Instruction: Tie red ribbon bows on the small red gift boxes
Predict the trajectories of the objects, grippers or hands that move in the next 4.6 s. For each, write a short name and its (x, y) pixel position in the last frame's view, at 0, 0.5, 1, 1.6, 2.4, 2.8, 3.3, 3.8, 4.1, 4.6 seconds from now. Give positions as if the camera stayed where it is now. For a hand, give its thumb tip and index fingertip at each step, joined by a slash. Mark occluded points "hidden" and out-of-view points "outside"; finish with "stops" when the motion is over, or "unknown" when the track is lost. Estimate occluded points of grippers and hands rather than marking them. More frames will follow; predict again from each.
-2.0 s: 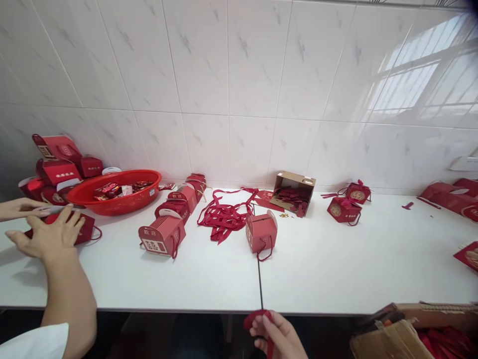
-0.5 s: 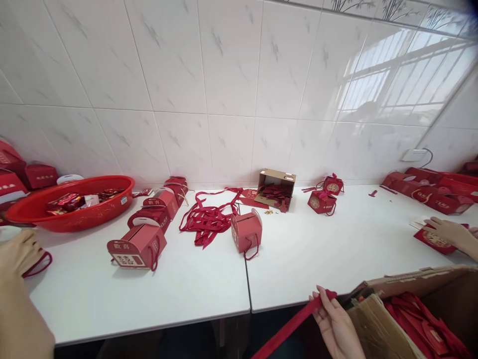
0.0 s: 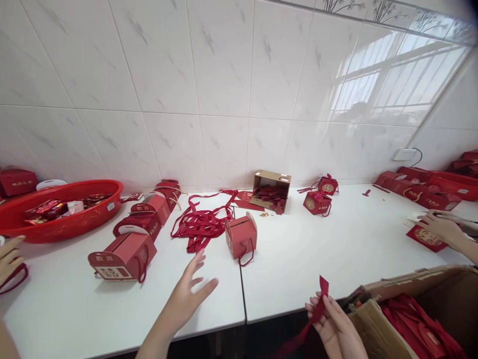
small red gift box with cord handle: (241, 237) (241, 237) (233, 290) (223, 285) (224, 284) (221, 283) (229, 292) (234, 290) (233, 298) (231, 307)
red satin ribbon: (317, 309) (322, 313) (280, 320) (258, 315) (252, 318) (248, 295) (247, 297) (271, 315) (237, 284) (226, 281)
left hand: (212, 275)/(204, 253) (229, 225)/(228, 218) (218, 258)/(221, 248) (246, 304)/(248, 272) (241, 301)/(249, 276) (241, 305)/(247, 272) (230, 283)/(210, 253) (233, 271)/(206, 248) (227, 273)/(205, 250) (219, 277)/(206, 258)
right hand: (324, 300)/(319, 297) (325, 312)/(321, 322) (281, 311)/(274, 325) (261, 298)/(253, 312) (251, 293)/(248, 313) (254, 290)/(254, 266) (258, 290)/(251, 292) (313, 310)/(302, 312) (242, 271)/(237, 280) (227, 271)/(228, 281)

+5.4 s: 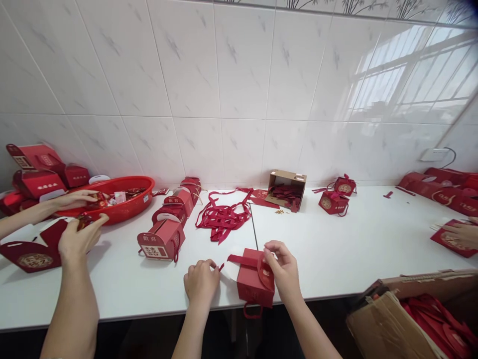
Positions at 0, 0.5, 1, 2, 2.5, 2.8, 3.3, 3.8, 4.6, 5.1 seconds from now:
red satin ribbon: (240, 260) (257, 263) (262, 268) (259, 263) (262, 260) (264, 258) (284, 245) (278, 242) stops
left hand: (220, 263)/(220, 265) (248, 255)/(245, 256) (241, 265)/(226, 275) (229, 278)/(232, 292) (223, 259)/(225, 260) (205, 245)/(207, 242) (234, 219)/(231, 216) (238, 207)/(236, 203) (244, 200)/(241, 195) (166, 247)/(164, 243)
right hand: (268, 249)/(265, 249) (272, 267)/(273, 262) (276, 262)/(281, 271) (290, 270)/(292, 290) (292, 266)/(287, 266) (305, 254)/(303, 252) (299, 219)/(294, 214) (287, 212)/(280, 213) (289, 208)/(287, 218) (275, 208)/(270, 205)

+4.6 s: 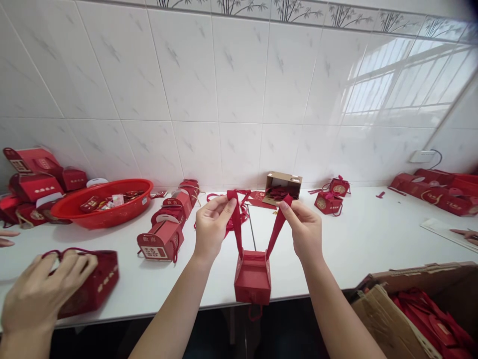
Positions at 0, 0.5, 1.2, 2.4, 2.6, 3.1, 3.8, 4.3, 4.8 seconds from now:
small red gift box with cord handle: (252, 278) (252, 278) (252, 278) (252, 278) (255, 277) (256, 279) (257, 290) stops
red satin ribbon: (274, 234) (274, 238) (251, 235) (264, 266) (257, 262) (256, 266) stops
left hand: (240, 200)/(238, 195) (167, 246)/(164, 242) (251, 223)/(251, 212) (236, 257)/(233, 252) (248, 258)/(240, 255) (239, 259)/(232, 263) (253, 268)/(258, 277) (252, 274)/(265, 270) (254, 274)/(260, 281)
right hand: (282, 206)/(281, 215) (269, 207)/(265, 205) (263, 233)/(250, 233) (292, 261)/(287, 252) (271, 264)/(269, 255) (277, 263)/(286, 270) (264, 270)/(263, 278) (262, 276)/(263, 280) (262, 279)/(260, 280)

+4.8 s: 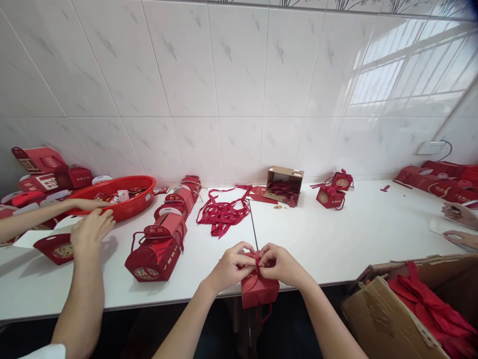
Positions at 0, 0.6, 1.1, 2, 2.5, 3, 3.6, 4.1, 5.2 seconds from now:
small red gift box with cord handle: (259, 281) (258, 277) (255, 280) (317, 211) stops
red satin ribbon: (257, 260) (258, 264) (253, 267) (321, 202) stops
dark red gift box with gold emblem: (153, 258) (153, 258) (153, 258) (153, 258) (153, 258) (153, 258) (153, 258) (155, 261) (238, 274)
red satin ribbon: hidden hidden hidden hidden (239, 251) (251, 304) (287, 308) (326, 303) (245, 271)
left hand: (254, 266)/(260, 272) (245, 257)/(242, 266) (238, 256)/(232, 267) (226, 248)/(225, 240) (246, 288)/(252, 285) (179, 268)/(185, 258) (80, 214)/(102, 199) (164, 246)/(146, 241) (236, 266)/(245, 257)
right hand: (262, 270)/(259, 272) (275, 262)/(275, 262) (278, 273)/(281, 272) (288, 256)/(306, 240) (262, 273)/(251, 263) (301, 258)/(291, 253) (323, 267)/(327, 260) (358, 280)/(355, 276) (248, 261)/(251, 255)

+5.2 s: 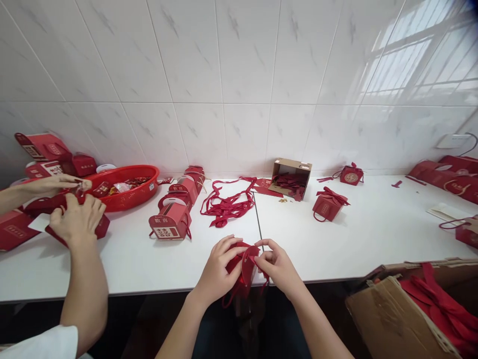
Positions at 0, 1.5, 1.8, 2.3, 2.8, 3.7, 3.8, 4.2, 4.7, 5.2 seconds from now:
dark red gift box with gold emblem: (243, 267) (241, 278) (241, 279) (243, 277) (243, 267) stops
red satin ribbon: (250, 265) (234, 256) (231, 255) (231, 258) (224, 256) (250, 255) (250, 254) (246, 255) (245, 253) (244, 248)
left hand: (240, 260)/(250, 250) (221, 260)/(218, 251) (224, 264)/(220, 254) (222, 272)/(224, 254) (195, 260)/(192, 254) (218, 257)/(216, 261) (214, 261)/(213, 267) (224, 283)/(227, 265) (225, 272)/(224, 260) (184, 242)/(193, 239)
right hand: (254, 256)/(256, 249) (237, 248)/(235, 257) (234, 249)/(232, 258) (233, 250)/(229, 253) (269, 267)/(268, 257) (280, 251)/(286, 253) (285, 253)/(288, 260) (268, 268)/(263, 269) (267, 269)/(263, 262) (303, 238)/(302, 236)

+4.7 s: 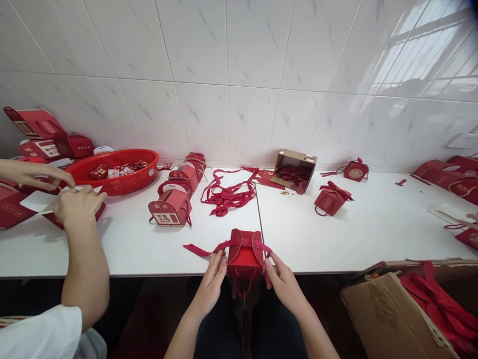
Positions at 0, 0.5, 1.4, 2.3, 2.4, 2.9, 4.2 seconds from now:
red satin ribbon: (245, 242) (245, 238) (242, 239) (240, 211) (239, 211) (236, 220) (242, 242)
left hand: (224, 260)/(223, 248) (184, 229)/(193, 227) (187, 202)/(181, 200) (244, 212)/(235, 183) (238, 213)/(236, 189) (225, 203)/(234, 194) (234, 241)/(227, 237)
right hand: (268, 259)/(262, 252) (306, 231)/(305, 229) (295, 208)/(292, 206) (246, 208)/(237, 209) (248, 211)/(238, 212) (255, 221)/(240, 221) (262, 238)/(257, 232)

